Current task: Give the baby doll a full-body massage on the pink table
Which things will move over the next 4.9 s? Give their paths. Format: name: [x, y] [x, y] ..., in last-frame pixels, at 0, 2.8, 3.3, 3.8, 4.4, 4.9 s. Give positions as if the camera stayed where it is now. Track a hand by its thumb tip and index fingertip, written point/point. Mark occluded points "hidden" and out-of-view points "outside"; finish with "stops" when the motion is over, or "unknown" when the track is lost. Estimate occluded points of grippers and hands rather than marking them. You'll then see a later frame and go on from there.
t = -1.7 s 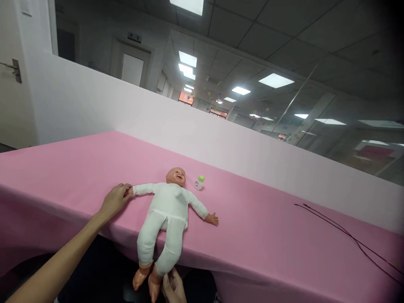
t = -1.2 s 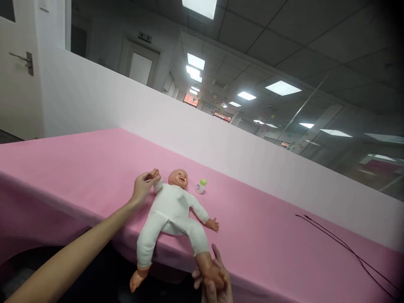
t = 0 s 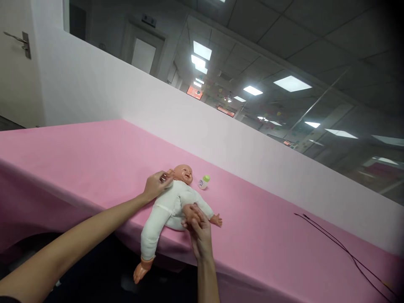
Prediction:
left hand: [171, 178]/[168, 179] [155, 167]/[154, 170] [170, 181]/[169, 181] [162, 172]/[162, 172] [155, 167]/[155, 171] [169, 182]/[170, 180]

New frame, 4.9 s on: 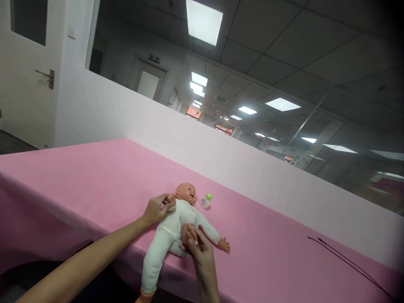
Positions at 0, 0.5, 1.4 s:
left hand: [170, 201]/[171, 199] [164, 192]/[164, 192] [165, 193]/[164, 195]
right hand: [188, 239]/[187, 226] [191, 290]/[187, 262] [190, 296]/[183, 276]

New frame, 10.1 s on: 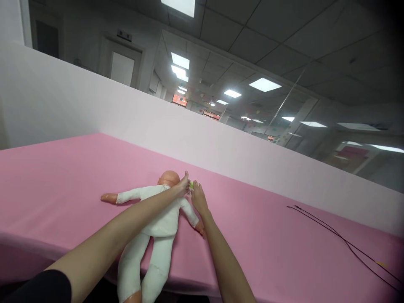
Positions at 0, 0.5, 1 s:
right hand: [190, 188]/[191, 182] [177, 187]/[183, 176] [170, 186]/[170, 182]

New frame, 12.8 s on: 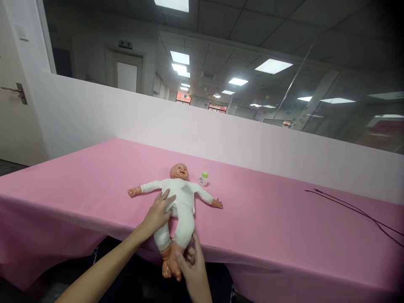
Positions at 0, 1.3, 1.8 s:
left hand: [166, 211]/[175, 195] [193, 213]/[190, 215] unknown
right hand: [179, 246]/[190, 227] [203, 210]/[200, 206] [205, 180]/[202, 175]

